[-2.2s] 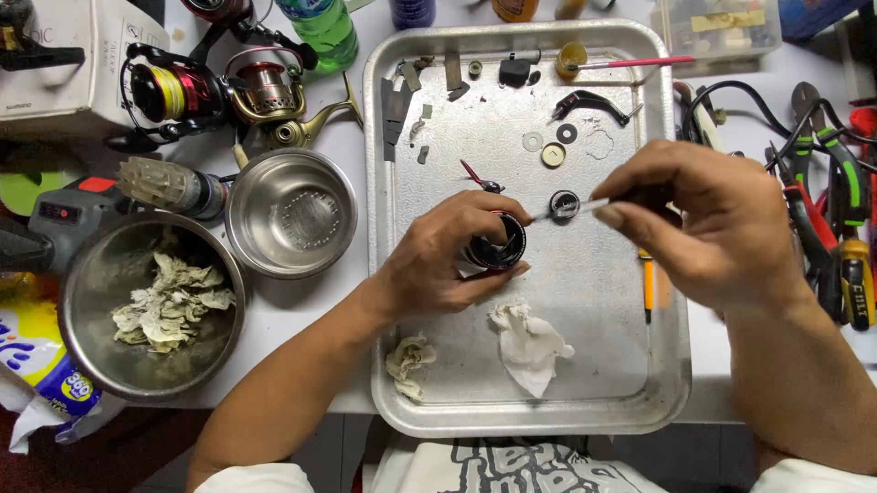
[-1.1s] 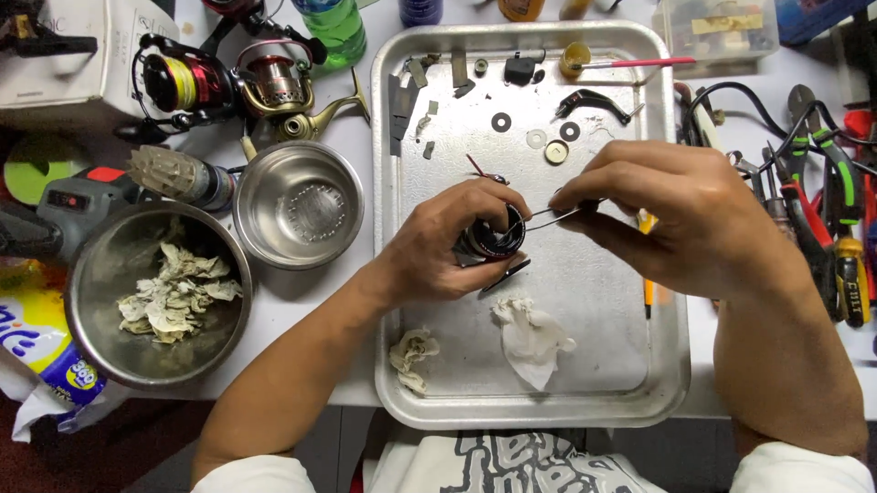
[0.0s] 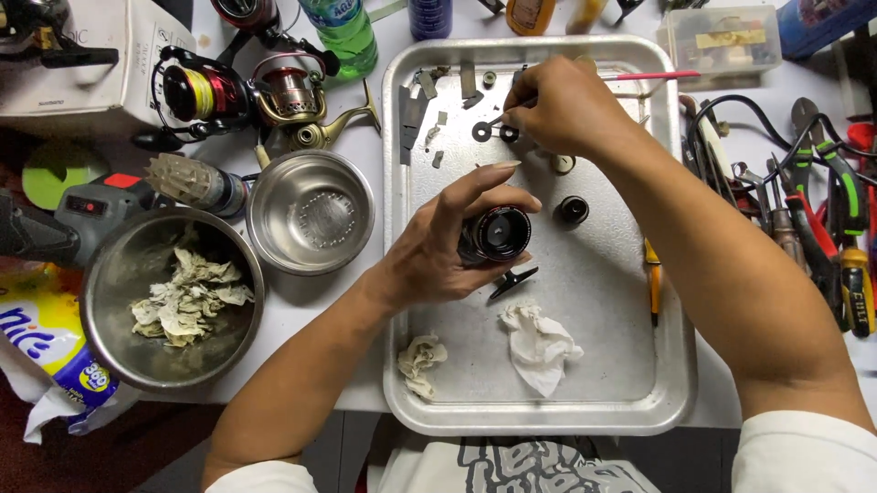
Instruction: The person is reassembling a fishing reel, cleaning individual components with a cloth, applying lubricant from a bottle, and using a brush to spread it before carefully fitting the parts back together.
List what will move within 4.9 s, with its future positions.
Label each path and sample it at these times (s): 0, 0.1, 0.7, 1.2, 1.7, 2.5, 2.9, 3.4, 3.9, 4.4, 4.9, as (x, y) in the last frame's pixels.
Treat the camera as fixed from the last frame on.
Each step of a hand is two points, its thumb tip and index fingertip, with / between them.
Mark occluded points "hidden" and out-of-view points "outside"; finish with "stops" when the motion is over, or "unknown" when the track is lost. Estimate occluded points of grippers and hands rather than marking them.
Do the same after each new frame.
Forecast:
black and red reel spool with green line: (499, 234) (498, 236) (502, 235) (501, 235) (500, 232) (492, 228) (494, 228) (489, 223) (465, 206) (478, 220) (506, 251)
metal tweezers: (515, 112) (523, 99) (552, 230) (540, 236) (523, 225) (510, 226) (512, 221) (587, 165) (555, 103) (571, 117) (564, 255)
silver drag washer: hidden hidden hidden hidden hidden (494, 224) (499, 223) (548, 167) (537, 142) (529, 125) (529, 125)
left hand: (528, 256)/(502, 174) (529, 256)/(504, 173) (526, 247)/(504, 185) (526, 252)/(508, 197) (531, 254)/(499, 187) (522, 245)/(485, 172) (530, 251)/(489, 175) (522, 247)/(481, 165) (501, 226)/(440, 138) (511, 241)/(468, 153) (536, 273)/(506, 199)
right hand: (507, 118)/(510, 117) (518, 104)/(519, 99) (535, 241)/(540, 222) (532, 249)/(535, 229) (529, 240)/(535, 216) (534, 251)/(525, 227) (531, 240)/(528, 218) (583, 178)/(583, 157) (549, 108)/(556, 98) (570, 124)/(577, 109) (571, 262)/(569, 239)

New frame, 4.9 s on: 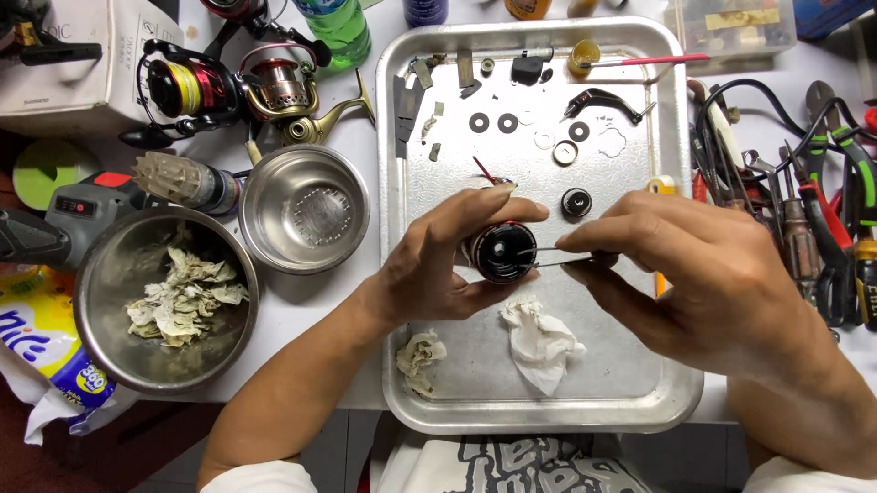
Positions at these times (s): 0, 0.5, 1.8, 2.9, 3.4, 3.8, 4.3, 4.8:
black and red reel spool with green line: (503, 252) (530, 281) (523, 287) (503, 249) (501, 244) (503, 249) (495, 240) (492, 234)
metal tweezers: (565, 256) (614, 265) (575, 281) (555, 240) (551, 236) (552, 240) (546, 236) (570, 217)
left hand: (536, 273)/(501, 199) (550, 325)/(534, 202) (550, 323)/(539, 222) (529, 272)/(515, 210) (529, 257)/(511, 207) (525, 260)/(515, 210) (526, 259)/(511, 196) (524, 252)/(502, 183)
right hand: (572, 263)/(569, 240) (617, 284)/(612, 253) (578, 293)/(572, 273) (546, 251)/(544, 246) (541, 255)/(542, 238) (538, 252)/(542, 247) (546, 244)/(543, 243) (576, 222)/(575, 222)

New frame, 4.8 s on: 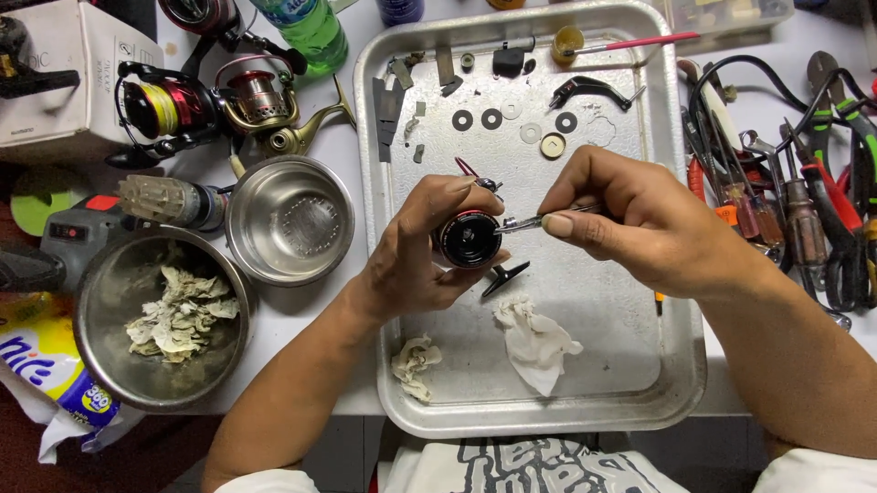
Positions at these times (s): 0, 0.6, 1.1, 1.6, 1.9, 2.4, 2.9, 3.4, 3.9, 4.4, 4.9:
black and red reel spool with green line: (469, 240) (396, 183) (390, 180) (475, 249) (508, 282) (544, 335) (554, 337) (547, 339) (546, 339) (530, 323) (523, 291)
metal tweezers: (545, 219) (473, 97) (442, 113) (588, 143) (589, 237) (588, 266) (575, 268) stops
small metal bearing: (508, 222) (461, 104) (438, 123) stops
left hand: (505, 256)/(472, 188) (444, 189)/(345, 116) (439, 185)/(338, 113) (518, 293)/(455, 175) (536, 333)/(505, 201) (544, 388)/(554, 307) (553, 375)/(570, 227) (546, 355)/(582, 244) (544, 373)/(579, 250) (534, 365)/(579, 239) (530, 335)/(543, 266)
right hand: (554, 223)/(555, 222) (481, 95)/(489, 93) (450, 97)/(454, 94) (578, 159)/(585, 138) (590, 249)/(592, 234) (584, 268)/(585, 253) (582, 368)/(544, 299) (550, 384)/(554, 309) (547, 388)/(563, 314) (593, 286)/(596, 277) (565, 314)/(578, 288)

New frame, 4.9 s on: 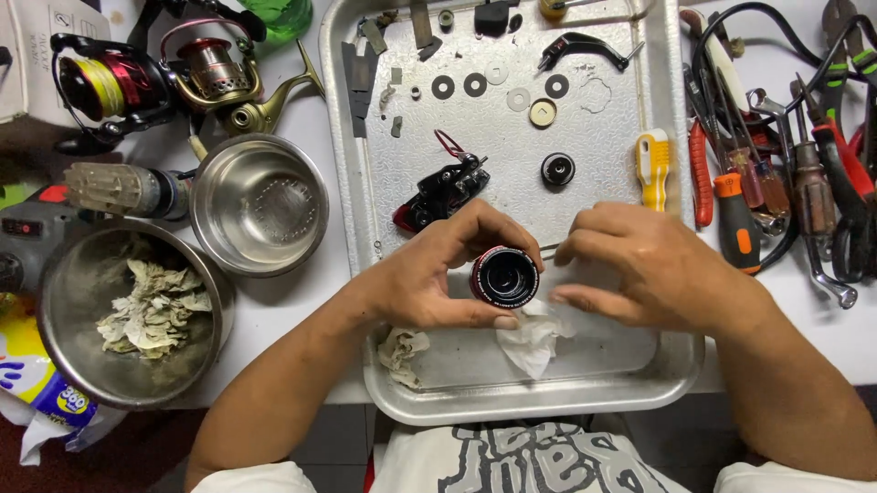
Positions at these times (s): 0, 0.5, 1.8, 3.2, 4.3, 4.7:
black and red reel spool with green line: (504, 278) (487, 260) (488, 271) (482, 274) (528, 315) (527, 311)
white tissue: (532, 340) (560, 285) (584, 309) (644, 283) (611, 262) (608, 257)
left hand: (512, 325)/(525, 250) (494, 297)/(522, 238) (496, 306)/(533, 245) (483, 316)/(507, 236) (506, 348)/(550, 287) (507, 341)/(557, 287)
right hand: (552, 297)/(567, 268) (590, 290)/(583, 277) (588, 297)/(583, 275) (657, 251)/(637, 231) (620, 245)/(627, 222) (615, 249)/(624, 227)

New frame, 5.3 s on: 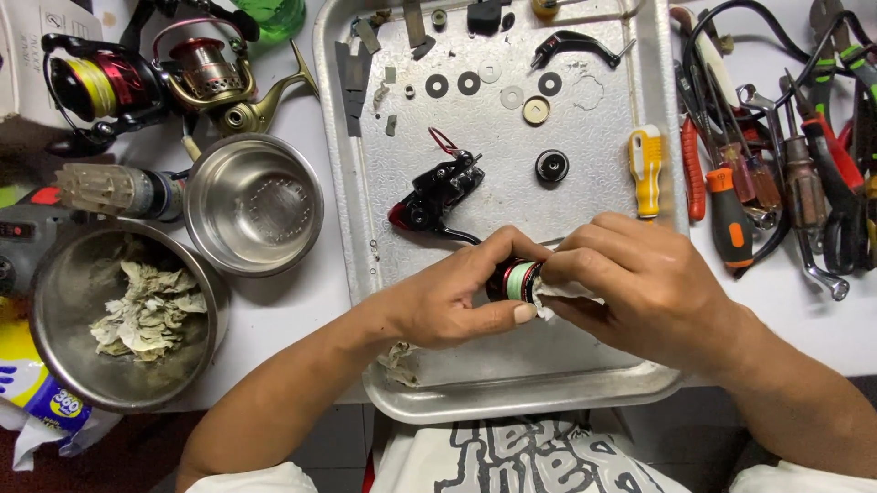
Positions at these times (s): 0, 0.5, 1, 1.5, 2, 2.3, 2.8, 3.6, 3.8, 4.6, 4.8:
black and red reel spool with green line: (517, 281) (512, 269) (520, 261) (516, 273) (505, 273) (509, 276) (491, 249) (504, 287) stops
white tissue: (552, 294) (546, 270) (575, 302) (607, 232) (569, 301) (549, 315) (612, 268) (536, 312) (534, 306) (537, 293) (539, 292)
left hand: (529, 312)/(548, 269) (532, 298)/(532, 236) (524, 281)/(536, 252) (503, 302)/(523, 241) (509, 310)/(532, 246) (514, 310)/(530, 246) (500, 287)/(501, 220) (511, 318)/(537, 269) (511, 315)/(535, 268) (519, 315)/(522, 272) (523, 322)/(521, 272)
right hand: (537, 290)/(553, 273) (534, 253)/(548, 253) (525, 269)/(558, 267) (602, 203)/(602, 177) (566, 289)/(547, 267) (544, 305)/(539, 287) (613, 230)/(592, 217) (538, 308)/(529, 282) (528, 303)/(536, 280) (531, 284)/(547, 287) (523, 289)/(536, 283)

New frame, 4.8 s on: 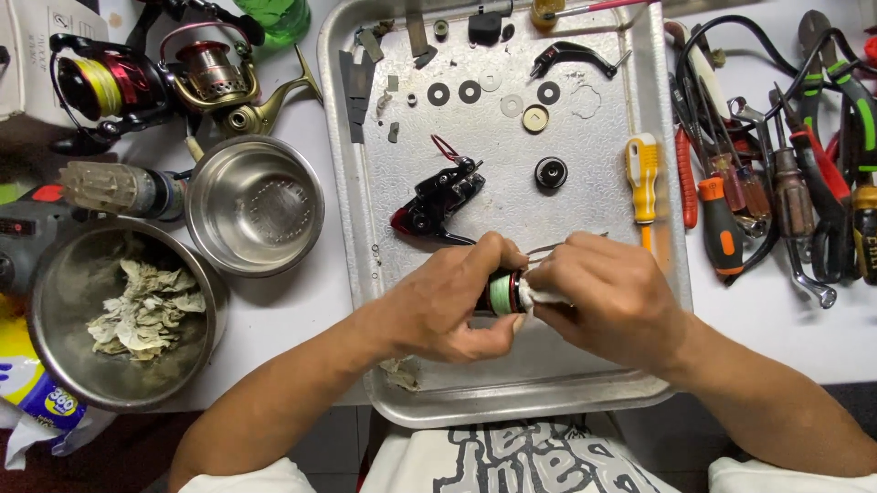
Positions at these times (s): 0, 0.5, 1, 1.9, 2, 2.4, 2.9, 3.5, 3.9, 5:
black and red reel spool with green line: (503, 294) (502, 302) (494, 299) (487, 269) (493, 275) (492, 279) (497, 295) (500, 292) (509, 287) (507, 288)
white tissue: (536, 296) (534, 301) (523, 319) (599, 251) (601, 252) (592, 268) (587, 298) (554, 316) (564, 318) (585, 264)
left hand: (520, 325)/(518, 276) (525, 330)/(520, 281) (503, 325)/(508, 299) (471, 293)/(509, 242) (467, 292)/(513, 247) (462, 278)/(515, 255) (472, 312)/(514, 271) (503, 324)/(531, 270) (526, 323)/(538, 257) (496, 321)/(522, 270)
right hand: (520, 293)/(533, 287) (523, 294)/(539, 290) (511, 314)/(521, 311) (588, 222)/(608, 185) (600, 221)/(602, 201) (580, 249)/(591, 222) (587, 287)/(591, 248) (560, 321)/(549, 287) (543, 301)/(539, 286) (608, 251)/(588, 227)

